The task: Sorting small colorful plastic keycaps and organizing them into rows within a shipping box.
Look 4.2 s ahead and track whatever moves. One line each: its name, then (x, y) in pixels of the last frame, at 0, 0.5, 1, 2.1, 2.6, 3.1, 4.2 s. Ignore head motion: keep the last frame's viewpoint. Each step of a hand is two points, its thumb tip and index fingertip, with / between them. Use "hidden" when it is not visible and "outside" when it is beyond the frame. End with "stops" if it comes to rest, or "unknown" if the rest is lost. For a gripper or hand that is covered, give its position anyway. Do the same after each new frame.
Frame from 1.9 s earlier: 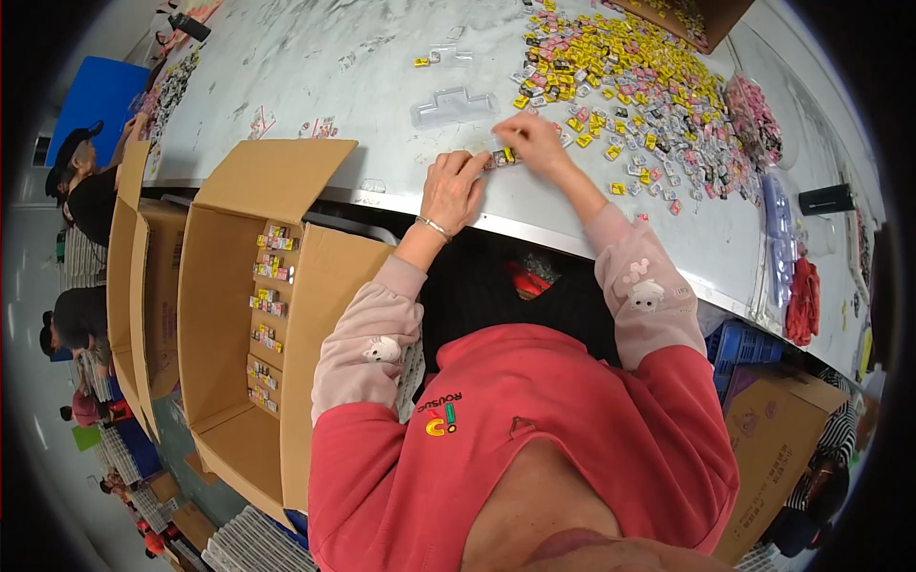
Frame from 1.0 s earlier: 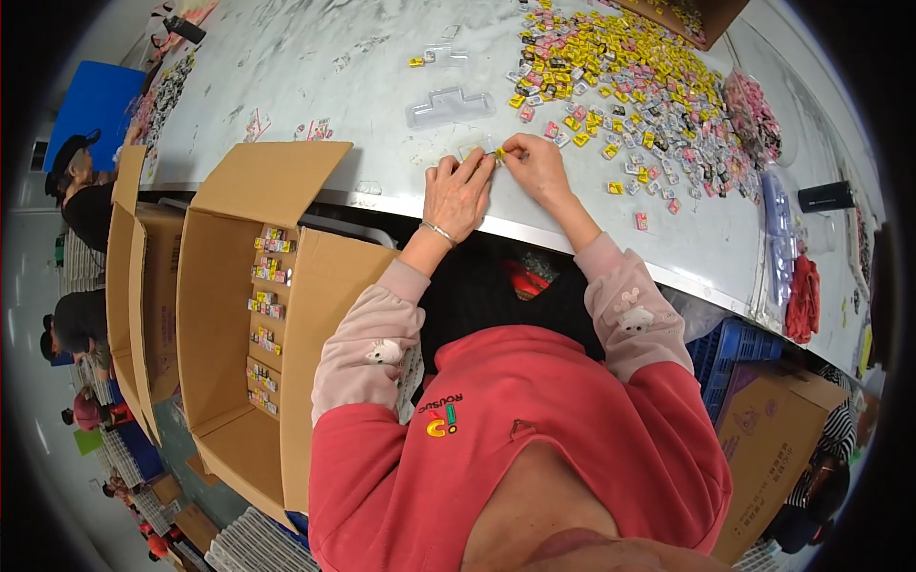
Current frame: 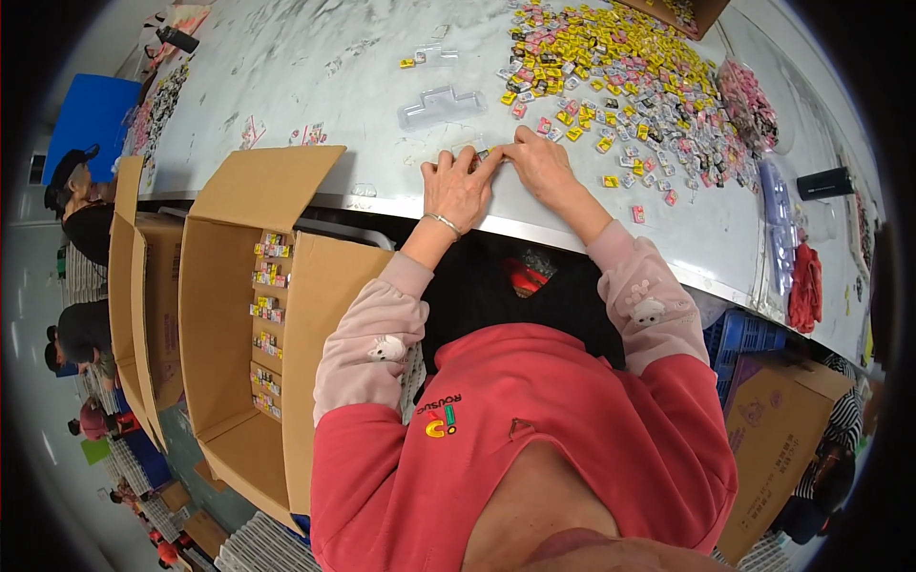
left hand: (482, 180)/(498, 152) (495, 186)/(497, 153) (496, 184)/(499, 155) (458, 159)/(455, 155) (431, 159)/(433, 145) (449, 172)/(454, 163) (550, 172)/(558, 160)
right hand: (513, 155)/(506, 152) (513, 155)/(511, 148) (515, 156)/(514, 148) (587, 191)/(583, 185) (572, 178)/(567, 171) (511, 171)/(499, 159) (607, 144)/(607, 138)

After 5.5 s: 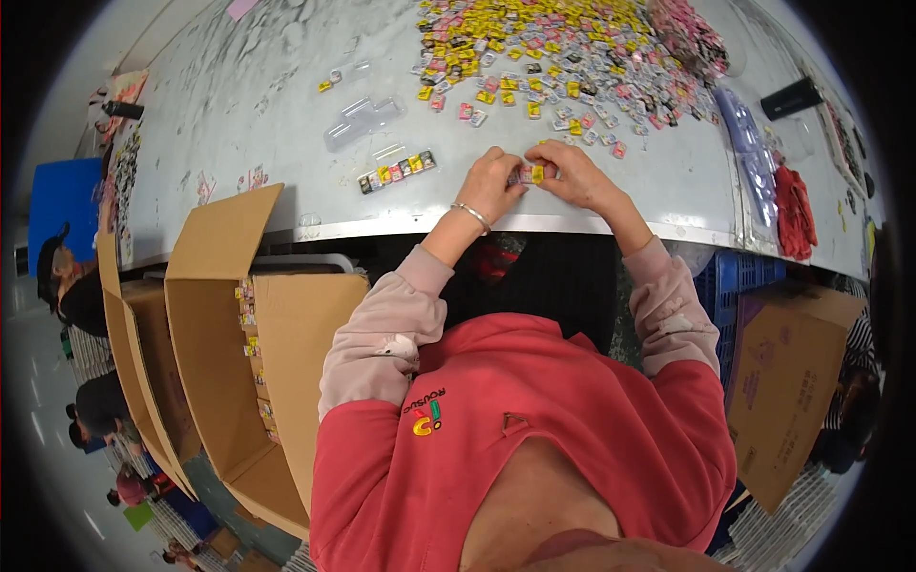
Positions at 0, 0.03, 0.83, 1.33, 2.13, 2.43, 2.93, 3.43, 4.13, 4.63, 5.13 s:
yellow keycap: (537, 173) (535, 175) (404, 153) stops
pink keycap: (525, 173) (524, 174) (396, 156) stops
left hand: (518, 183)/(520, 167) (519, 182)/(520, 167) (391, 162)/(391, 147) (397, 173)/(395, 160) (396, 170)/(386, 140) (414, 184)/(401, 154) (409, 185)/(407, 162) stops
right hand: (543, 179)/(530, 163) (541, 179)/(529, 163) (407, 159)/(398, 149) (417, 157)/(407, 156) (445, 140)/(426, 134) (415, 146)/(404, 145) (410, 146)/(409, 141) (411, 141)/(405, 139) (404, 154)/(400, 148) (402, 149)/(399, 147) (409, 157)/(400, 149)

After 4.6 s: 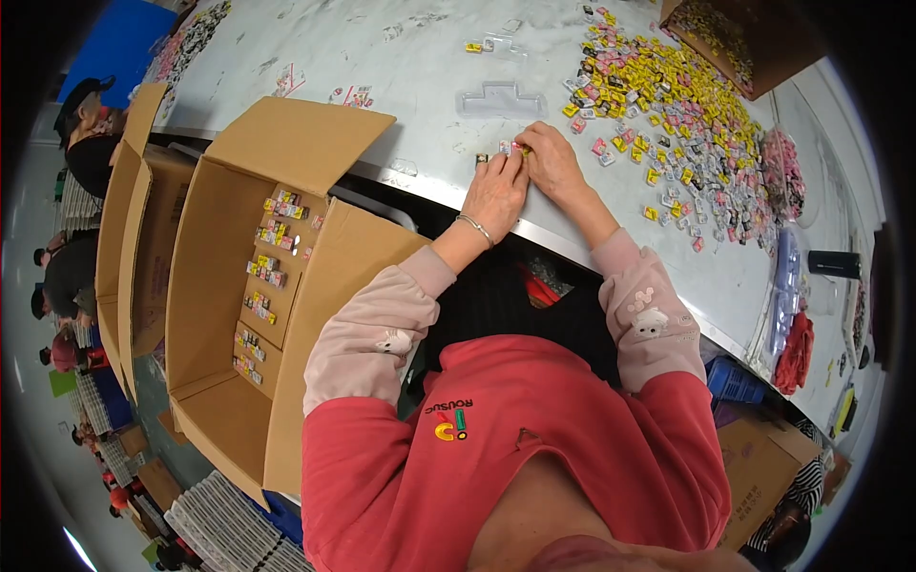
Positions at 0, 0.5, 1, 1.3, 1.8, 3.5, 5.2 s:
clear tray of colorful keycaps: (511, 159) (510, 158) (516, 161) (518, 158) (492, 141) (270, 267) (269, 270)
yellow keycap: (525, 149) (525, 149) (525, 150) (531, 148) (511, 124) hidden hidden
pink keycap: (515, 146) (515, 146) (515, 146) (519, 146) (490, 123) hidden hidden
left hand: (518, 187)/(524, 163) (517, 189)/(523, 166) (474, 152)/(471, 136) (478, 153)/(475, 138) (468, 141)/(463, 129) (274, 269)/(260, 279) (218, 319)/(218, 315)
right hand: (523, 146)/(519, 142) (525, 156)/(521, 145) (567, 161)/(562, 149) (558, 164)/(556, 152) (555, 149)/(554, 126) (527, 173)/(525, 169) (553, 193)/(549, 187)

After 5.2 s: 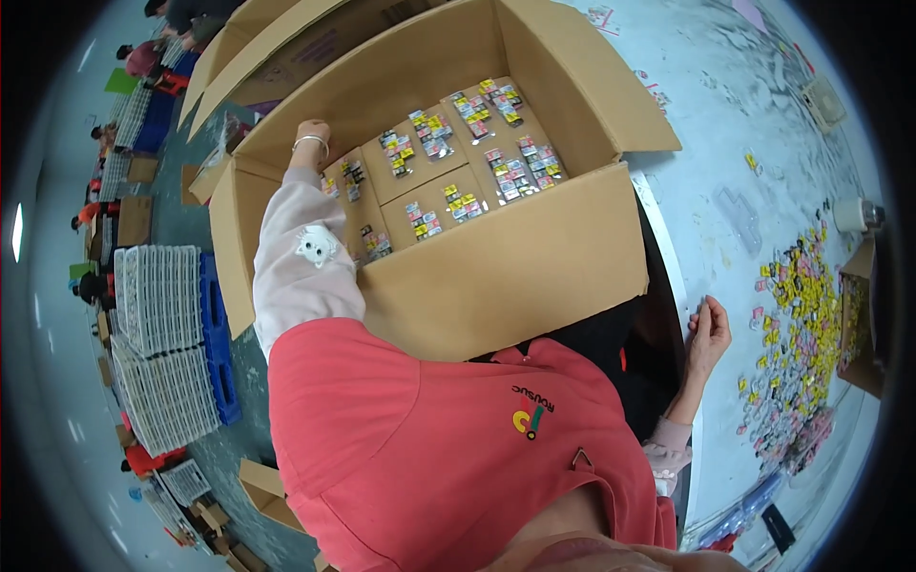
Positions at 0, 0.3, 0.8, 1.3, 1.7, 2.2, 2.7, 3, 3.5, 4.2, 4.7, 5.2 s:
left hand: (334, 131)/(335, 127) (394, 156)/(373, 139) (425, 162)/(388, 148) (361, 146)/(362, 145) (401, 148)/(403, 154) (332, 164)/(329, 157) (366, 187)/(359, 166) (381, 161)/(376, 151) (396, 156)/(392, 154) (384, 201)/(384, 213) (425, 220)/(419, 233) (354, 187)/(344, 193)

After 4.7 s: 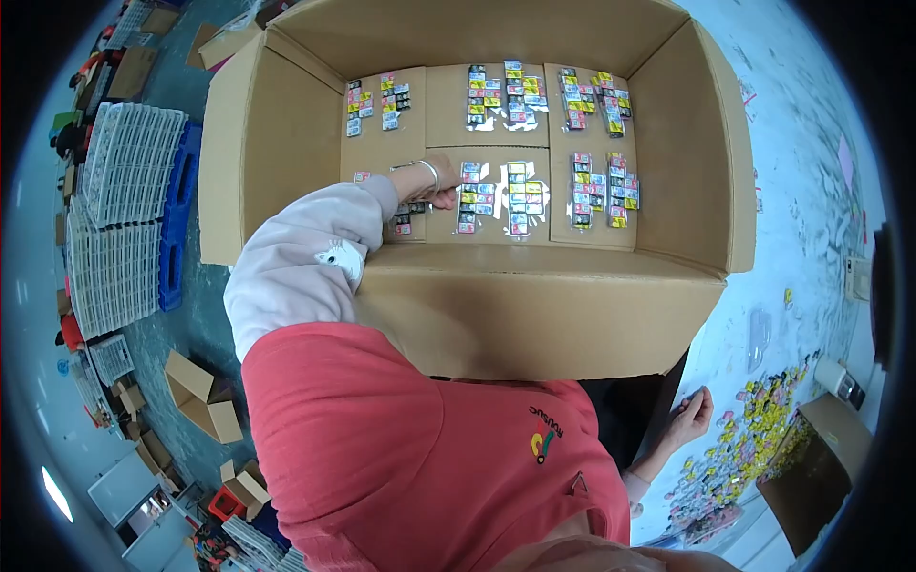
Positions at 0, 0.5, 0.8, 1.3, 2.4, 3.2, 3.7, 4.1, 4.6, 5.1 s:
clear tray of colorful keycaps: (394, 102) (394, 102) (397, 101) (440, 101) stops
clear tray of colorful keycaps: (358, 107) (358, 107) (358, 107) (358, 107) (358, 107) (358, 107) (358, 107) (359, 102) (364, 101) (397, 100)
left hand: (465, 179)/(453, 191) (396, 108)/(381, 110) (407, 113)/(379, 107) (425, 113)/(417, 107) (394, 63)/(394, 65) (454, 156)/(443, 156) (378, 90)/(378, 89) (365, 115)/(351, 103) (376, 124)/(343, 106) (392, 115)/(376, 98)

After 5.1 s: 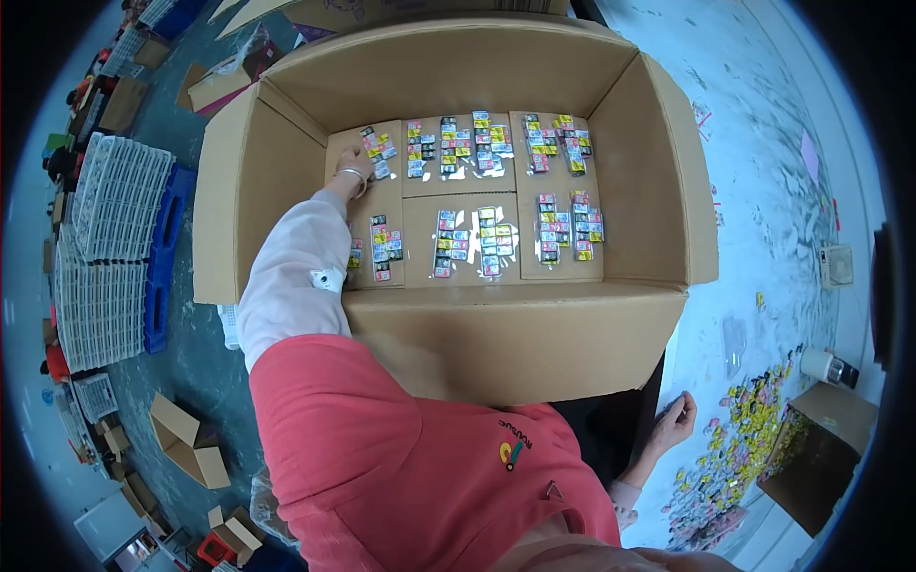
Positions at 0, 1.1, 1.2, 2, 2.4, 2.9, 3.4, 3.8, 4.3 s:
clear tray of colorful keycaps: (376, 152) (418, 148) stops
clear tray of colorful keycaps: (449, 243) (449, 243) (449, 243) (450, 246) (444, 230) (491, 242) stops
clear tray of colorful keycaps: (385, 247) (385, 247) (385, 247) (385, 247) (385, 247) (385, 247) (385, 247) (387, 247) (459, 244)
left hand: (371, 165)/(356, 148) (402, 159)/(399, 139) (400, 158)/(397, 140) (449, 234)/(431, 222) (437, 214)/(432, 217) (482, 227)/(476, 229) (446, 191)/(440, 208) (390, 243)/(371, 254) (454, 245)/(434, 235)

